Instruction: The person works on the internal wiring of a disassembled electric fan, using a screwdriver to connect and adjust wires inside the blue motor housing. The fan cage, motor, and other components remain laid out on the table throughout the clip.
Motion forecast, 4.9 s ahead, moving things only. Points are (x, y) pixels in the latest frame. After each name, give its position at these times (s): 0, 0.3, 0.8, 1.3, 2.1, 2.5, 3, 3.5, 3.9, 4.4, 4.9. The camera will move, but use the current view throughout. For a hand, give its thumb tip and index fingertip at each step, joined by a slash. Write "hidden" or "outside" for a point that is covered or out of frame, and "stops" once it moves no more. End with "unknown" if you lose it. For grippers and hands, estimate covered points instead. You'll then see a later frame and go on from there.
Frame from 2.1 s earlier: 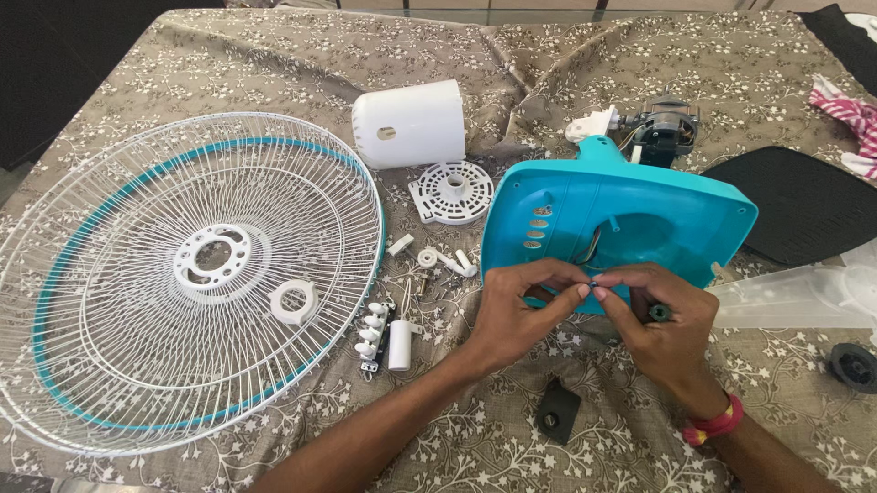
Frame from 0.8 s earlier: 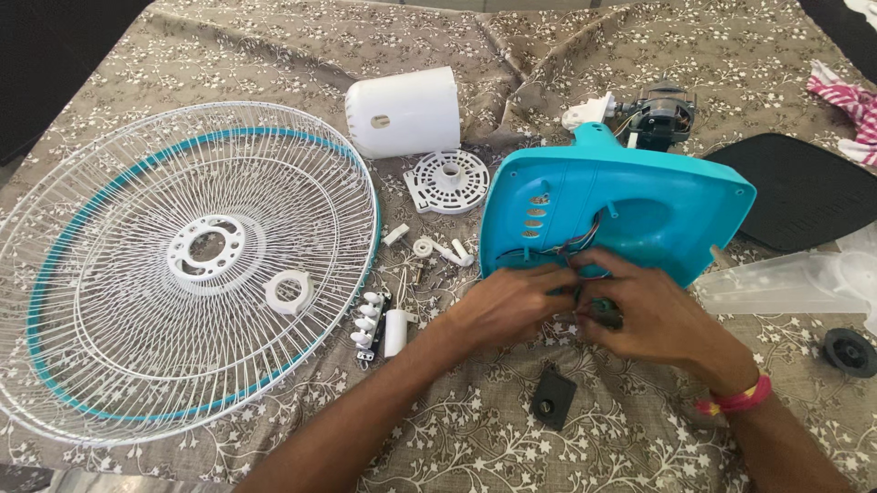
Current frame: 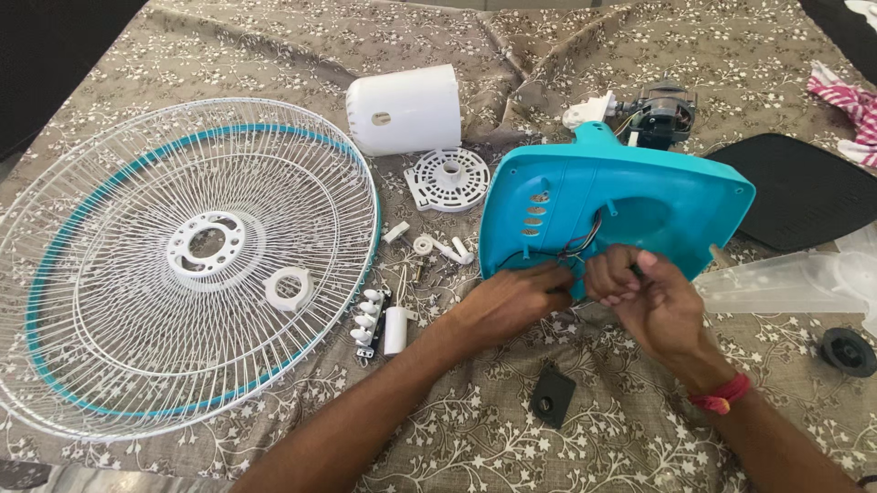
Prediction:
green-handled screwdriver: (636, 271) (626, 277) (629, 276) (610, 281) (592, 310) (581, 333) (567, 363) (556, 380) (579, 361) (659, 270) (649, 288)
left hand: (549, 310)/(563, 307) (552, 310)/(561, 304) (550, 309)/(564, 304) (544, 305)/(558, 293) (534, 311)/(557, 291) (535, 314)/(557, 292) (550, 315)/(553, 297) (544, 318)/(549, 294) (549, 308)/(556, 295) (568, 287)/(566, 277) (564, 283)/(568, 271)
right hand: (649, 249)/(643, 286) (636, 256)/(632, 291) (639, 256)/(636, 292) (631, 264)/(613, 300) (604, 300)/(606, 323) (596, 316)/(609, 327) (556, 369)/(585, 351) (538, 396)/(572, 370) (563, 372)/(584, 364) (617, 274)/(609, 271) (594, 289)/(590, 281)

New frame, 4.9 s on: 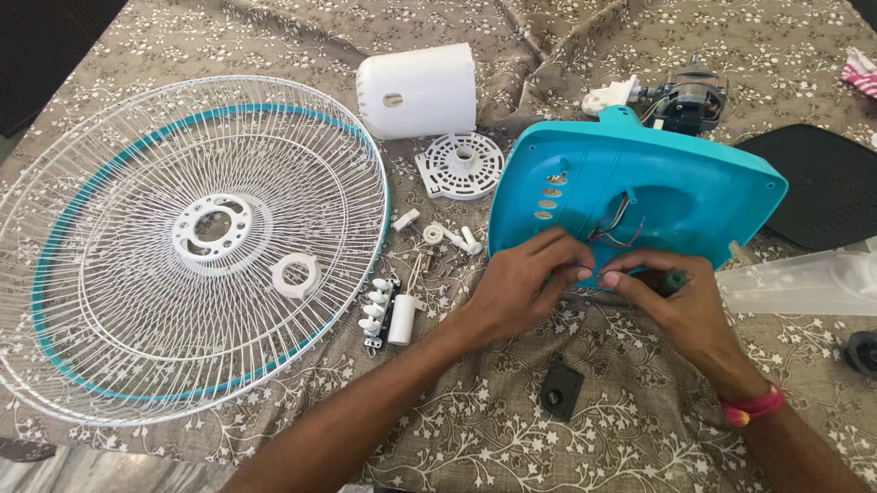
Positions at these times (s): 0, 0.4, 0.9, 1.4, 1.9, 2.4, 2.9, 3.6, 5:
green-handled screwdriver: (669, 281) (679, 281) (677, 289) (677, 303) (659, 305) (645, 311) (657, 297) (651, 282) (697, 263)
left hand: (581, 274)/(586, 262) (589, 288)/(589, 278) (585, 275)/(590, 267) (594, 283)/(596, 271) (593, 291)/(597, 278) (589, 300)/(591, 283) (594, 293)/(597, 279) (569, 276)/(573, 267) (567, 293)/(573, 286)
right hand: (611, 280)/(606, 272) (614, 283)/(614, 274) (608, 290)/(605, 280) (613, 278)/(617, 261) (617, 279)/(622, 272) (607, 286)/(613, 275) (614, 282)/(610, 268) (601, 274)/(602, 267) (736, 236)/(703, 285)

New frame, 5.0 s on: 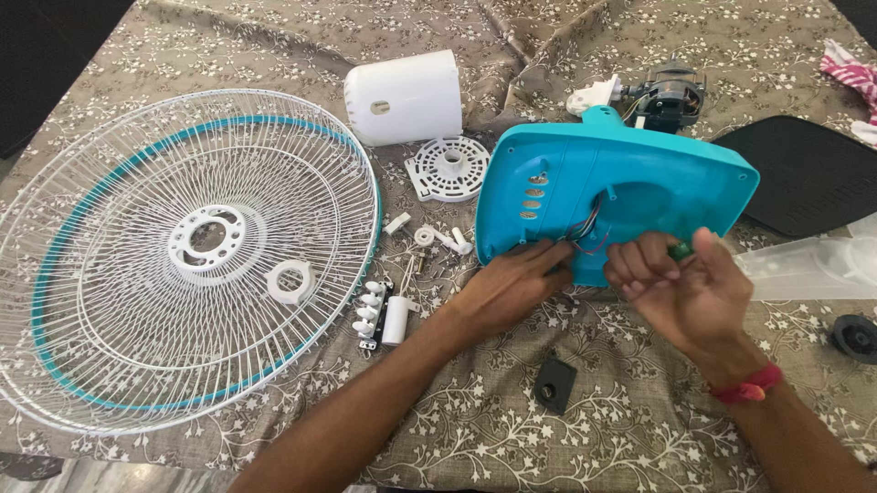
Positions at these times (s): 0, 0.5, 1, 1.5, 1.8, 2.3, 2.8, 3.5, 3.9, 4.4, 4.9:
green-handled screwdriver: (674, 253) (649, 249) (639, 256) (638, 257) (639, 257) (640, 259) (653, 256) (650, 258) stops
right hand: (708, 225)/(681, 274) (668, 223)/(653, 268) (656, 234)/(646, 274) (655, 236)/(646, 275) (656, 236)/(647, 274) (652, 238)/(645, 275) (665, 235)/(658, 271) (664, 238)/(655, 275) stops

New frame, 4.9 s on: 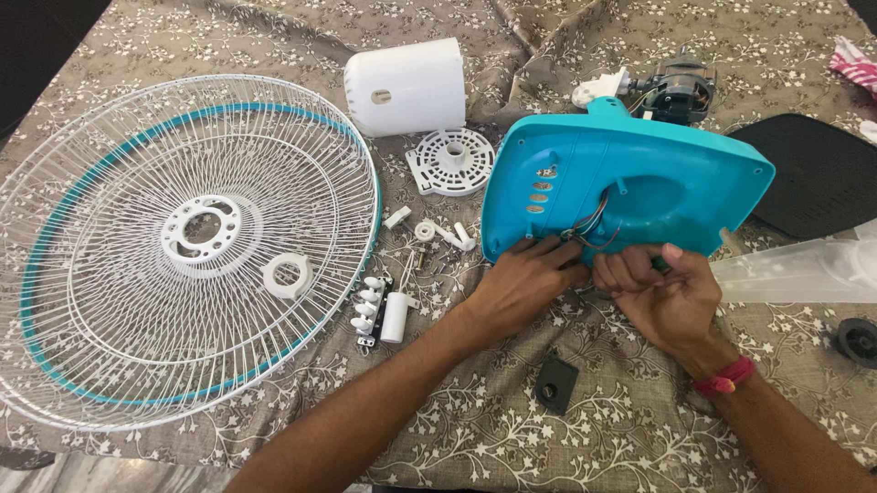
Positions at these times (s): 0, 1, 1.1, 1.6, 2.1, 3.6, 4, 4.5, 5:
green-handled screwdriver: (658, 263) (639, 267) (644, 262) (652, 256) (649, 251) (651, 264) (651, 264) (642, 265) (658, 262)
left hand: (559, 288)/(580, 279) (557, 293)/(572, 277) (555, 291)/(574, 274) (546, 299)/(570, 281) (564, 293)/(568, 286) stops
right hand: (672, 243)/(663, 278) (666, 249)/(637, 286) (679, 248)/(640, 284) (684, 233)/(649, 275) (669, 224)/(649, 267) (670, 241)/(649, 282) (668, 242)/(650, 282) (662, 240)/(640, 282) (682, 236)/(655, 281)

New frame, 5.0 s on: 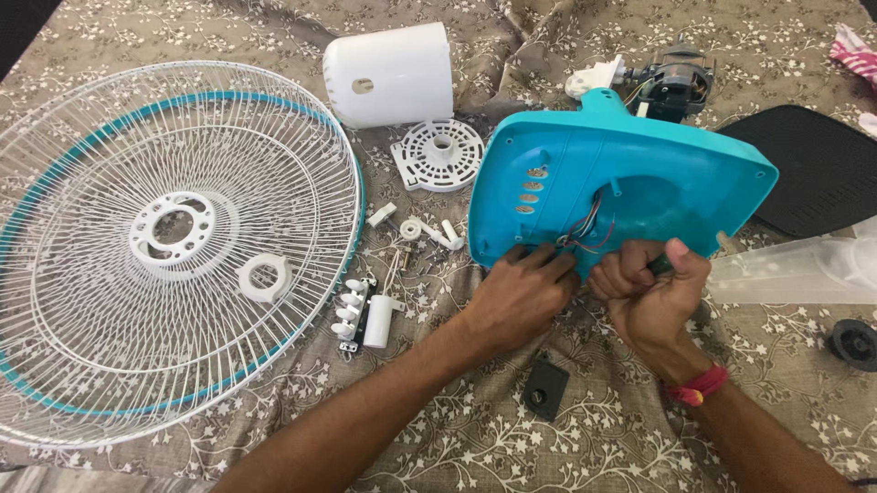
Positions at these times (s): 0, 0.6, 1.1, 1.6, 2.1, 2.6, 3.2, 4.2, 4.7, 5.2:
green-handled screwdriver: (656, 266) (647, 266) (626, 289) (632, 282) (638, 280) (653, 270) (600, 296) (687, 263) (695, 254) (674, 263)
right hand: (683, 240)/(653, 285) (667, 241)/(646, 284) (645, 268)/(633, 297) (654, 264)/(637, 297) (657, 261)/(641, 293) (695, 248)/(648, 286) (571, 304)/(594, 296) (713, 218)/(685, 276) (715, 220)/(689, 276) (725, 236)/(671, 289)

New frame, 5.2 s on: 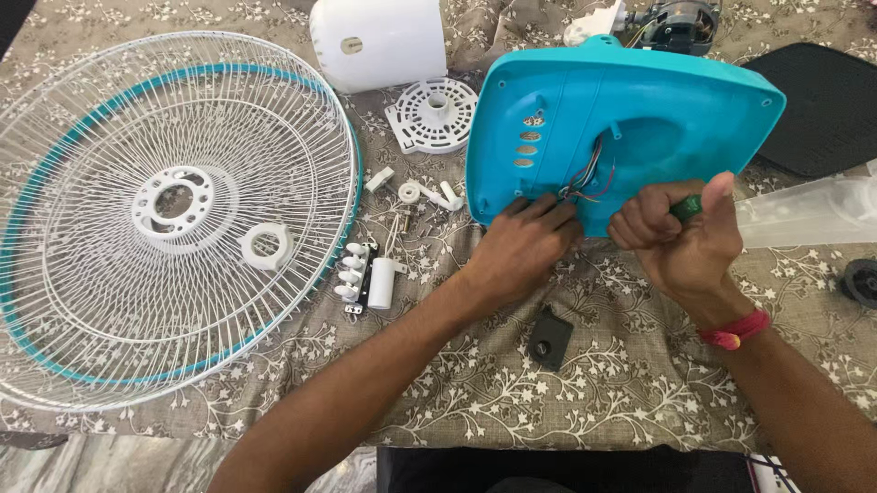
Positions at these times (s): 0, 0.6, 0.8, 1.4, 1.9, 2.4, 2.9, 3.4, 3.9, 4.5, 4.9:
green-handled screwdriver: (684, 208) (647, 216) (643, 216) (643, 217) (646, 221) (636, 214) (629, 215) (627, 228) (619, 234) (612, 245) (622, 240)
left hand: (556, 250)/(572, 238) (558, 248)/(564, 239) (559, 249)/(564, 241) (561, 246)/(562, 241) (567, 247)/(567, 237) (552, 256)/(564, 235) (557, 259)/(565, 233) (551, 258)/(559, 241) (560, 278)/(554, 258) (546, 269)/(517, 242) (545, 260)/(530, 241)
right hand: (739, 173)/(682, 237) (665, 185)/(647, 231) (657, 187)/(644, 232) (658, 190)/(649, 235) (659, 190)/(650, 233) (650, 181)/(642, 227) (645, 183)/(634, 230) (645, 198)/(638, 238) (633, 206)/(632, 246) (634, 219)/(633, 252) (644, 220)/(637, 252)

